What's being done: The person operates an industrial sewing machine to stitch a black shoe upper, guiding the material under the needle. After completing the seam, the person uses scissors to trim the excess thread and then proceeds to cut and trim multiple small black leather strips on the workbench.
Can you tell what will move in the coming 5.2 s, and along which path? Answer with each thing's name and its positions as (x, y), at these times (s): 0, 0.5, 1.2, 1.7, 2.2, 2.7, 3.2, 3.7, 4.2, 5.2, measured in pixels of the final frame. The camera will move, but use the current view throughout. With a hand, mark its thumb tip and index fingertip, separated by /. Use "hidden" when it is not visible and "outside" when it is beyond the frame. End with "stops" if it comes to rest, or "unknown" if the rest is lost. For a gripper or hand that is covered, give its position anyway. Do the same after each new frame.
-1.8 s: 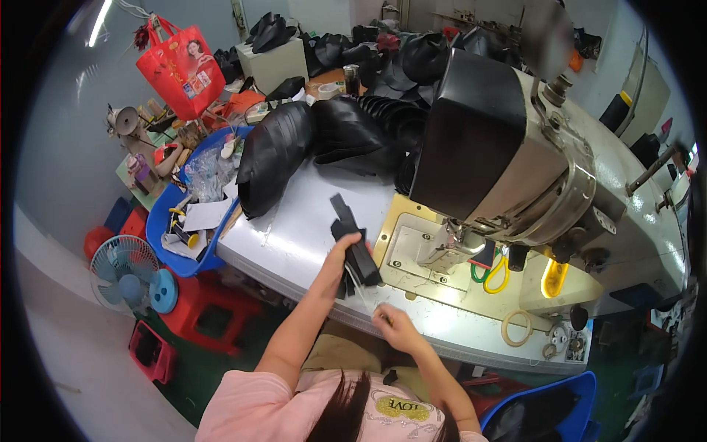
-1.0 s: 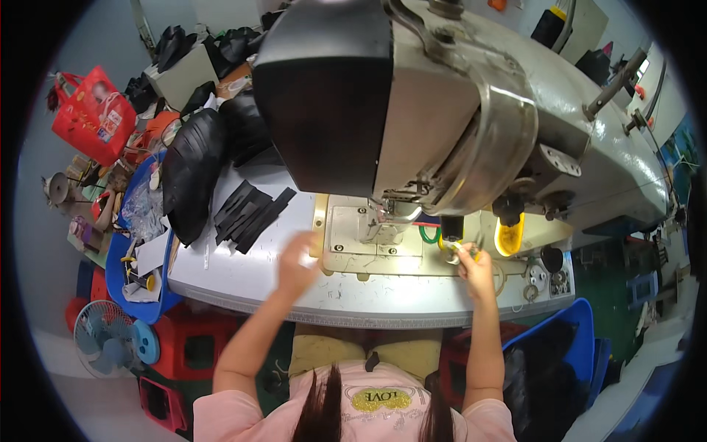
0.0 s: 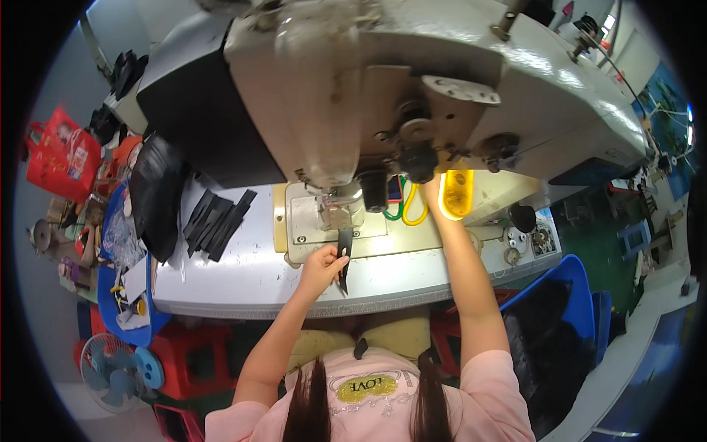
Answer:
yellow thread snips: hidden hidden hidden (434, 237) (421, 236) (386, 270) (348, 277) (362, 266) (362, 278) (364, 286)
black leather strip: (345, 256) (340, 264) (342, 261) (424, 224) (422, 217) (423, 226) stops
black leather strip: hidden hidden hidden hidden (232, 240) (256, 247) (329, 266) (345, 277) (348, 274) (349, 282)
left hand: (347, 257)/(341, 262) (348, 266)/(346, 267) (352, 262)/(348, 263) (308, 243)/(307, 243) (246, 236)/(239, 228) (250, 243)/(249, 242) (326, 271)/(328, 272) (337, 277)/(337, 276) (347, 276)/(344, 278) (349, 285)/(344, 287)
right hand: (423, 166)/(419, 167) (425, 151)/(428, 153) (444, 145)/(451, 145) (430, 240)/(435, 239) (419, 235)/(426, 236) (373, 262)/(377, 262) (334, 272)/(333, 266) (347, 272)/(347, 272) (351, 275)/(354, 273) (354, 285)/(356, 282)

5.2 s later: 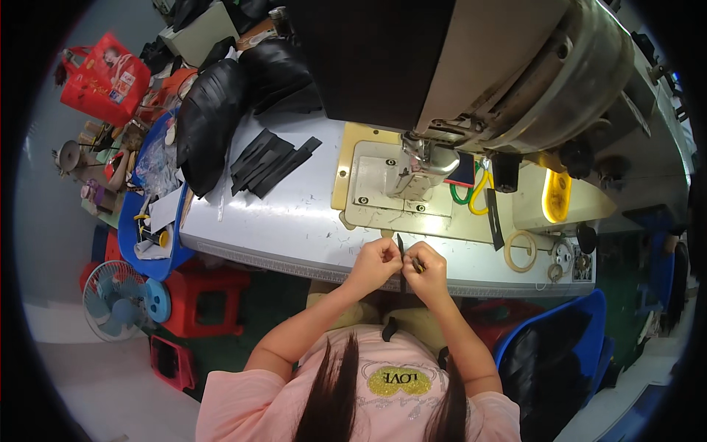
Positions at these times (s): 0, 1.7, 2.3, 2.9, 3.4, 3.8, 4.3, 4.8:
yellow thread snips: (416, 264) (496, 220) (505, 247) (473, 249) (396, 243) (418, 248) (496, 223) (493, 221)
black leather strip: (401, 256) (467, 225) hidden hidden hidden hidden hidden hidden
black leather strip: hidden hidden hidden (314, 187) (377, 227) (399, 237) (484, 212) (482, 222)
left hand: (400, 259)/(394, 260) (479, 206)/(470, 206) (353, 181)/(349, 185) (309, 197)/(305, 189) (374, 229)/(373, 231) (392, 241)/(390, 243) (315, 204)/(309, 195) (300, 208)/(298, 209)
right hand: (406, 261)/(410, 259) (487, 218)/(494, 214) (499, 240)/(499, 233) (471, 244)/(470, 235) (382, 238)/(385, 224) (402, 244)/(405, 246) (489, 215)/(493, 220) (491, 226)/(497, 226)

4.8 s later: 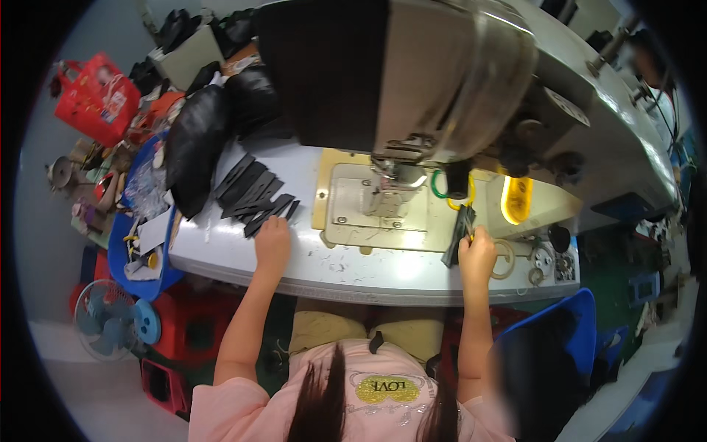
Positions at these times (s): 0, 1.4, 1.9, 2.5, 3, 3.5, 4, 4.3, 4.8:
bunch of black leather strips: (247, 187) (247, 187) (247, 187) (247, 187) (247, 187) (247, 187) (247, 187) (257, 188) (285, 203)
yellow thread snips: (470, 232) (393, 275) (399, 276) (399, 275) (408, 277) (416, 277) (490, 221) (475, 243) (369, 283)
black leather strip: (287, 215) (381, 261) (386, 262) (387, 260) (392, 266) (399, 266) (434, 241) stops
left hand: (284, 229)/(282, 229) (377, 269)/(376, 274) (380, 270)/(378, 275) (386, 271)/(383, 272) (391, 271)/(384, 273) (402, 267)/(391, 271) (407, 235)/(393, 231) (259, 178)/(246, 160) (285, 189)/(262, 172)
right hand: (467, 237)/(473, 236) (386, 274)/(389, 268) (389, 274)/(393, 268) (390, 271)/(395, 267) (394, 269)/(397, 269) (403, 271)/(405, 273) (483, 223)/(482, 225) (461, 229)/(462, 225) (368, 280)/(363, 269)

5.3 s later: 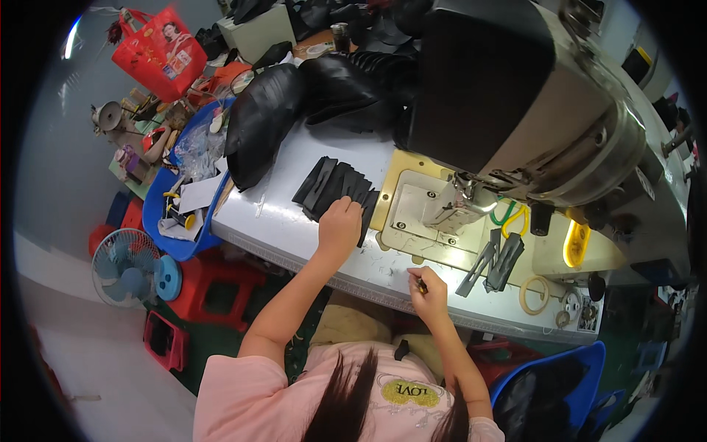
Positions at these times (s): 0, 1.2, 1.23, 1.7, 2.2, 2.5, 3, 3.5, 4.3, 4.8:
yellow thread snips: (421, 284) (437, 276) (436, 276) (441, 283) (437, 286) (443, 283) (469, 297) (519, 266) (439, 276) (439, 275)
black leather strip: (368, 215) (423, 271) (423, 272) (428, 269) (427, 270) (426, 278) (443, 284) (502, 259) hidden hidden
black leather strip: hidden hidden hidden hidden hidden hidden hidden hidden (385, 222) (425, 259)
left hand: (361, 213)/(356, 217) (418, 267)/(417, 269) (418, 268)/(417, 270) (424, 275)/(424, 277) (422, 276)/(421, 278) (421, 277)/(420, 279) (441, 272)/(433, 275) (458, 255)/(448, 253) (379, 233)/(378, 234) (418, 264)/(420, 263)
right hand: (409, 280)/(410, 272) (427, 270)/(430, 269) (427, 271)/(430, 270) (432, 278)/(436, 277) (432, 279)/(435, 279) (432, 279)/(433, 281) (462, 283)/(462, 288) (512, 259)/(517, 258) (431, 268)/(431, 261) (428, 268)/(431, 266)

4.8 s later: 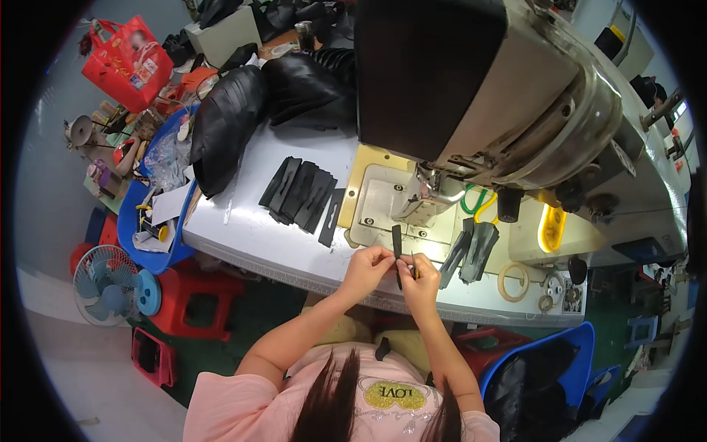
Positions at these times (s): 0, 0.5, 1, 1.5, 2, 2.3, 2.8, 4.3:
yellow thread snips: (413, 270) (413, 275) (413, 277) (415, 277) (512, 290) (489, 261) (432, 265) (409, 277)
black leather strip: (398, 254) (403, 260) (399, 266) (402, 258) (405, 266) (461, 253) hidden hidden
black leather strip: hidden hidden hidden hidden (497, 274) (479, 250) hidden hidden
black leather strip: (331, 217) (331, 217) (331, 217) (331, 217) (331, 217) (331, 217) (333, 205) (400, 258)
left hand: (391, 259)/(392, 258) (397, 265)/(394, 266) (394, 268)/(391, 269) (404, 265)/(399, 266) (409, 259)/(405, 263) (433, 244)/(422, 243) (334, 224)/(333, 219) (396, 267)/(395, 267)
right hand: (401, 263)/(404, 261) (404, 269)/(408, 268) (403, 273)/(407, 272) (407, 272)/(410, 272) (495, 273)/(493, 277) (482, 255)/(484, 254) (425, 255)/(427, 255) (404, 271)/(408, 270)

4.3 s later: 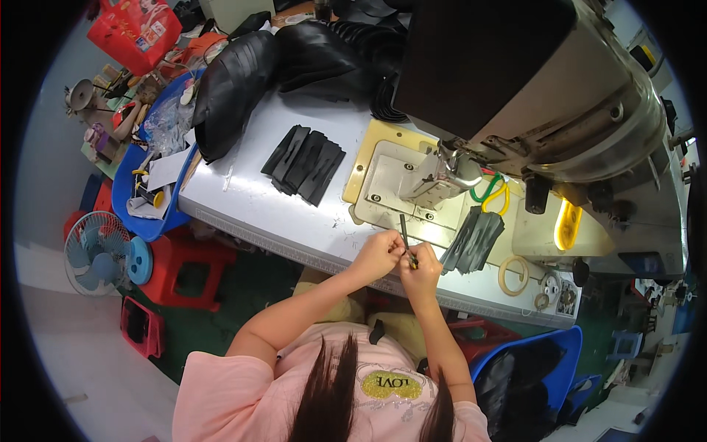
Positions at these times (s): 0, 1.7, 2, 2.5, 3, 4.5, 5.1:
yellow thread snips: (412, 260) (497, 260) (467, 255) (427, 258) (417, 251) (428, 257) (428, 259)
black leather strip: (405, 240) (471, 243) hidden hidden hidden hidden hidden
black leather strip: hidden hidden hidden (314, 163) (400, 236) (410, 254) (408, 255)
left hand: (399, 248)/(398, 248) (339, 184)/(333, 182) (324, 180)/(318, 178) (323, 178)/(320, 178) (394, 237)/(395, 238) (406, 255)/(404, 258) (403, 254)/(400, 257)
right hand: (408, 253)/(412, 252) (488, 246)/(486, 251) (458, 243)/(459, 247) (419, 246)/(421, 249) (404, 241)/(406, 239) (415, 256)/(415, 256) (412, 257)/(414, 258)

